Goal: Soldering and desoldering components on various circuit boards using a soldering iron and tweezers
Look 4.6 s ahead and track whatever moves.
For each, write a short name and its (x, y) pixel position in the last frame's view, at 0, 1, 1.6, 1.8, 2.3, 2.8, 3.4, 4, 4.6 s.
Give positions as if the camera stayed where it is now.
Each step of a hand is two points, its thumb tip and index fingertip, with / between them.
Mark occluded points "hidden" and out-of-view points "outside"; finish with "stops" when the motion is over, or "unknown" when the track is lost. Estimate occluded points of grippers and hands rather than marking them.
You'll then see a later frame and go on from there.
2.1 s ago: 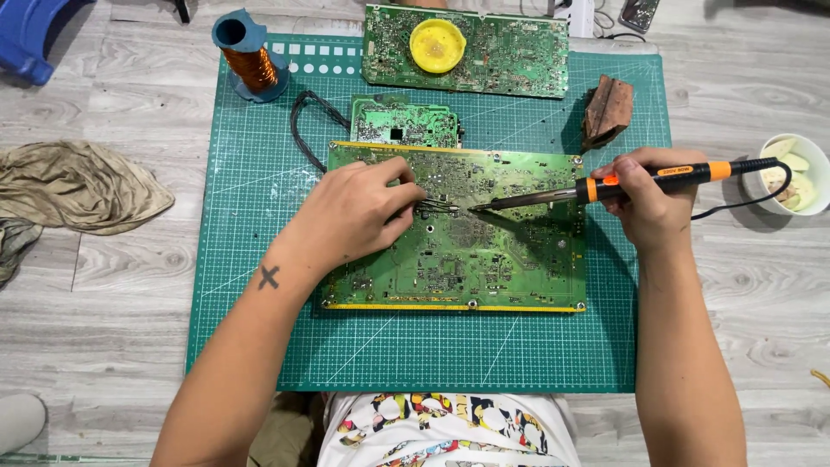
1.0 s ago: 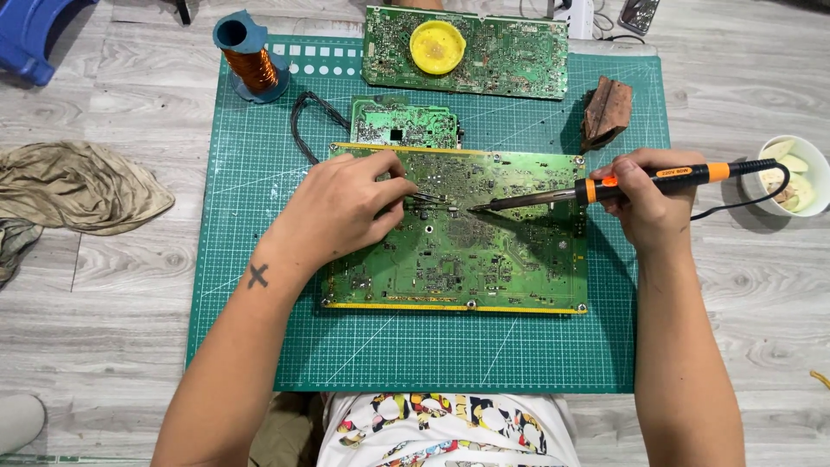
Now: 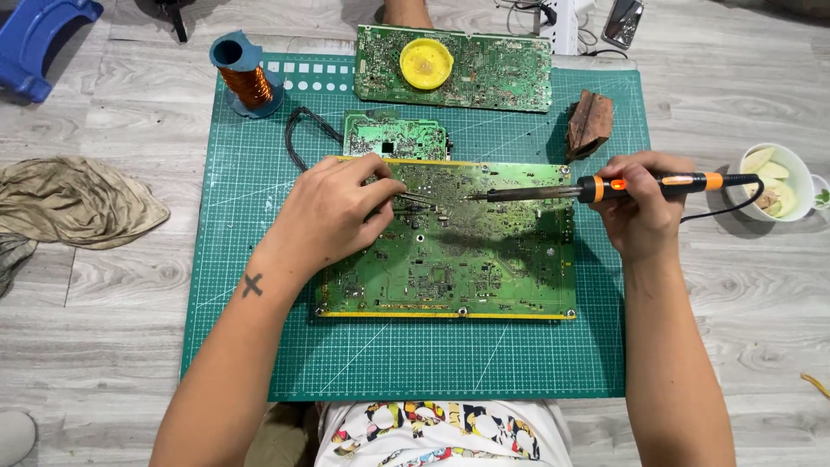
black and orange soldering iron: (610, 187) (623, 183) (750, 153) (763, 144) (686, 73) (645, 83) (655, 93) (669, 78) (658, 78)
metal tweezers: (405, 197) (339, 137) (339, 136) (355, 147) (364, 153) stops
left hand: (387, 200)/(395, 190) (322, 147)/(325, 136) (329, 143)/(327, 137) (350, 150)/(348, 142) (357, 155)/(355, 149) stops
right hand: (633, 173)/(615, 175) (652, 163)/(634, 168) (803, 149)/(767, 153) (823, 141)/(786, 135) (610, 111)/(658, 90) (579, 143)/(626, 93) (587, 160)/(639, 111) (581, 145)/(642, 100) (562, 130)/(626, 88)

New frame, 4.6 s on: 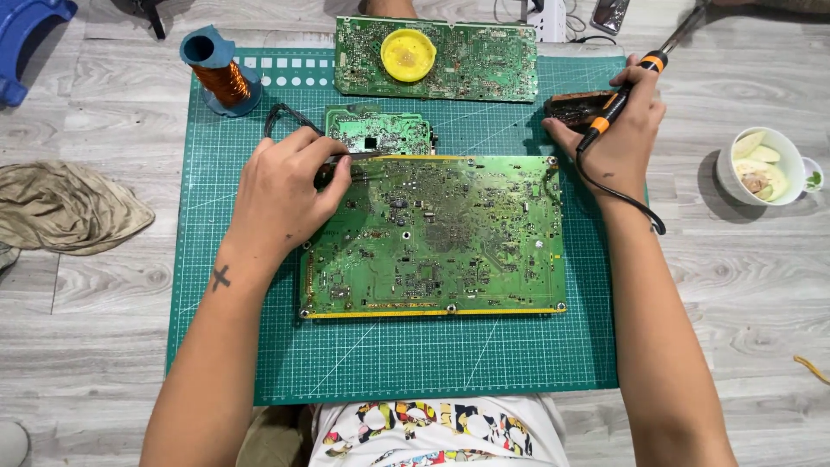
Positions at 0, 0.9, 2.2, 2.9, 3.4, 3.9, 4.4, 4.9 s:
black and orange soldering iron: (647, 69) (638, 82) (700, 94) (702, 100) (701, 98) (697, 97) (701, 93) (736, 101)
metal tweezers: (350, 156) (350, 160) (368, 56) (375, 48) (372, 48) (372, 47) (369, 38) (374, 101)
brown rosin block: (578, 109) (563, 101) stops
left hand: (342, 159)/(340, 155) (343, 162)/(342, 155) (353, 52)/(354, 53) (342, 52)/(345, 48) (354, 40)/(347, 45) (350, 38)/(347, 39) (353, 38)/(351, 36) (365, 100)/(368, 96)
right hand: (552, 124)/(616, 79) (565, 133)/(618, 98) (692, 104)/(699, 82) (705, 107)/(722, 75) (706, 107)/(720, 74) (700, 107)/(718, 75) (713, 105)/(721, 69) (774, 122)/(753, 79)

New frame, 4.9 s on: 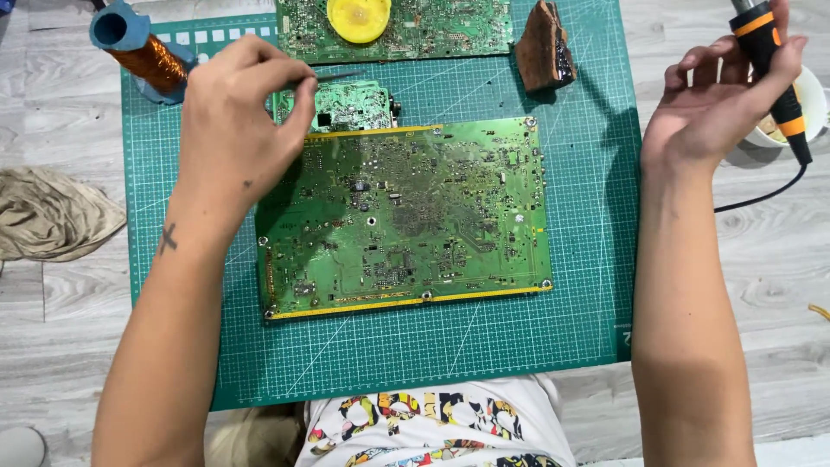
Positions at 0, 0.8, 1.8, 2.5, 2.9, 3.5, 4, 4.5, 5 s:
black and orange soldering iron: (756, 34) (683, 120) (660, 105) (588, 114) (609, 127) (600, 119) (589, 120) (695, 138) (694, 229)
metal tweezers: (315, 80) (330, 161) (244, 194) (241, 254) (232, 260) (246, 261) (250, 278) (231, 249) (349, 231)
large green circuit board with yellow edges: (403, 217) (403, 217) (403, 217) (403, 217) (403, 217) (402, 222) (395, 237) stops
left hand: (305, 81)/(307, 76) (317, 165)/(322, 154) (233, 198)/(234, 189) (232, 264)/(236, 249) (222, 271)/(226, 259) (236, 270)/(242, 258) (240, 289)/(245, 277) (220, 261)/(218, 245) (334, 241)/(338, 228)
right hand: (803, 57)/(780, 2) (739, 126)/(693, 88) (704, 91)/(662, 73) (622, 101)/(589, 87) (630, 116)/(611, 101) (633, 112)/(603, 98) (621, 103)/(588, 98) (739, 135)/(696, 117) (735, 215)/(700, 218)

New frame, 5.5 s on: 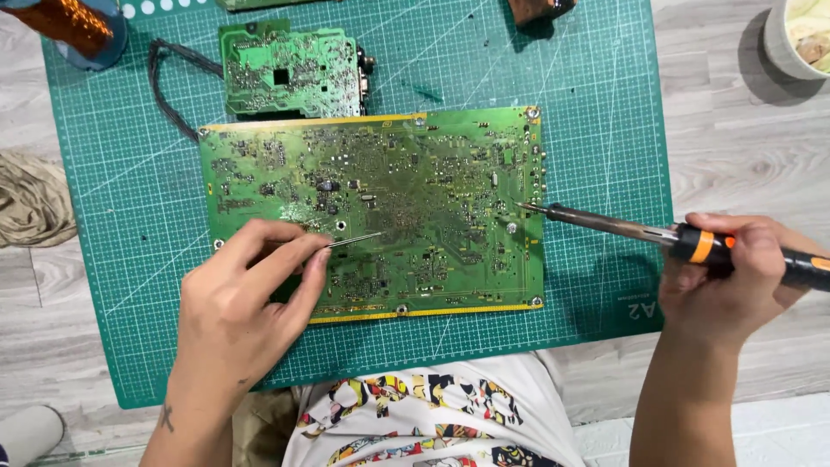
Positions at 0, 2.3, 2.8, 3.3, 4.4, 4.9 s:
black and orange soldering iron: (707, 246) hidden hidden hidden (649, 205) (671, 191)
metal tweezers: (335, 244) (132, 229) (139, 243) (148, 250) (172, 277) (181, 273)
left hand: (315, 253)/(321, 240) (125, 243)/(119, 231) (134, 256)/(131, 244) (141, 263)/(137, 251) (183, 285)/(179, 261) (204, 280)/(193, 250)

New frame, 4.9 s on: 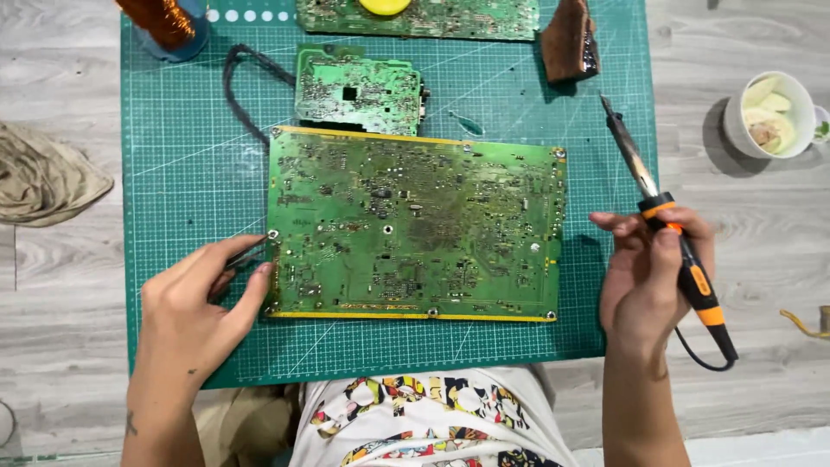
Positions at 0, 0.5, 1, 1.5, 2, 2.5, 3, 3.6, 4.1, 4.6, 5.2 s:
black and orange soldering iron: (663, 218) (650, 242) (614, 289) (602, 298) (607, 300) (602, 302) (632, 230) (641, 211) (793, 194) outside outside
metal tweezers: (241, 259) (223, 288) (237, 329) (239, 357) (235, 369) (231, 362) (362, 263) (550, 243) (683, 212) (727, 200) (766, 202)
large green circuit board with yellow edges: (416, 226) (416, 226) (418, 228) (421, 238) (420, 243) (419, 245) (418, 275) stops
small green circuit board with black cable: (359, 92) (359, 92) (359, 92) (359, 92) (359, 92) (359, 92) (359, 92) (359, 92) (364, 108) (372, 94) (461, 33)
left hand: (260, 269)/(255, 239) (245, 284)/(246, 256) (250, 330)/(257, 301) (261, 334)/(263, 321) (259, 337)/(260, 329) (267, 347)/(256, 331) (374, 289)/(401, 283) (520, 271)/(534, 260) (312, 129)/(344, 60) (315, 70)/(351, 23) (405, 72)/outside
right hand: (667, 232)/(667, 215) (640, 262)/(642, 250) (545, 347)/(595, 308) (540, 342)/(582, 317) (545, 347)/(586, 317) (535, 353)/(580, 315) (550, 294)/(618, 265) (553, 243)/(620, 244) (664, 216)/(791, 230) (723, 197)/outside (766, 198)/outside

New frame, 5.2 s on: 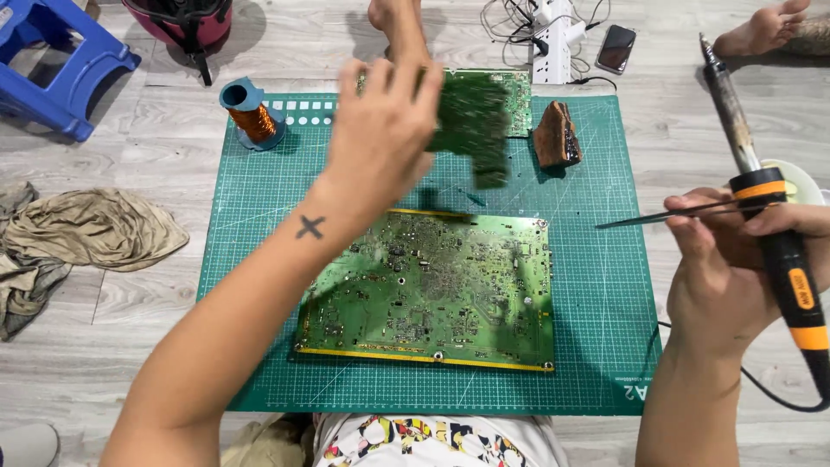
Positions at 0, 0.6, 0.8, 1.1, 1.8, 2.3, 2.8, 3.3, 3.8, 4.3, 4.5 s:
black and orange soldering iron: (761, 196) (796, 199) (792, 199) (783, 198) (771, 197) (766, 197) (755, 200) (742, 193) (736, 191) (723, 194) (703, 197)
metal tweezers: (674, 214) (697, 214) (697, 216) (693, 216) (683, 215) (678, 215) (670, 219) (661, 213) (657, 213) (646, 213) (636, 215)
large green circuit board with yellow edges: (427, 285) (427, 285) (427, 285) (427, 285) (411, 325) (388, 317) (333, 333) (287, 366) (280, 235) (292, 226) (296, 227)
small green circuit board with black cable: (456, 117) (578, 231) (573, 228) (495, 256) stops
left hand: (423, 142)/(435, 60) (555, 252)/(576, 197) (545, 256)/(574, 193) (484, 304)/(480, 206) (409, 239)/(414, 243) (401, 239)/(407, 240) (369, 257)/(374, 263) (331, 275)/(349, 279) (235, 174)/(250, 166) (234, 175)/(246, 171) (255, 171)/(230, 153)
right hand: (676, 213)/(763, 219) (705, 214)/(788, 225) (705, 215)/(786, 229) (698, 217)/(773, 227) (692, 214)/(762, 225) (689, 215)/(755, 227) (680, 215)/(748, 228) (670, 212)/(739, 221) (665, 211)/(732, 216) (654, 214)/(720, 217) (639, 213)/(706, 219)

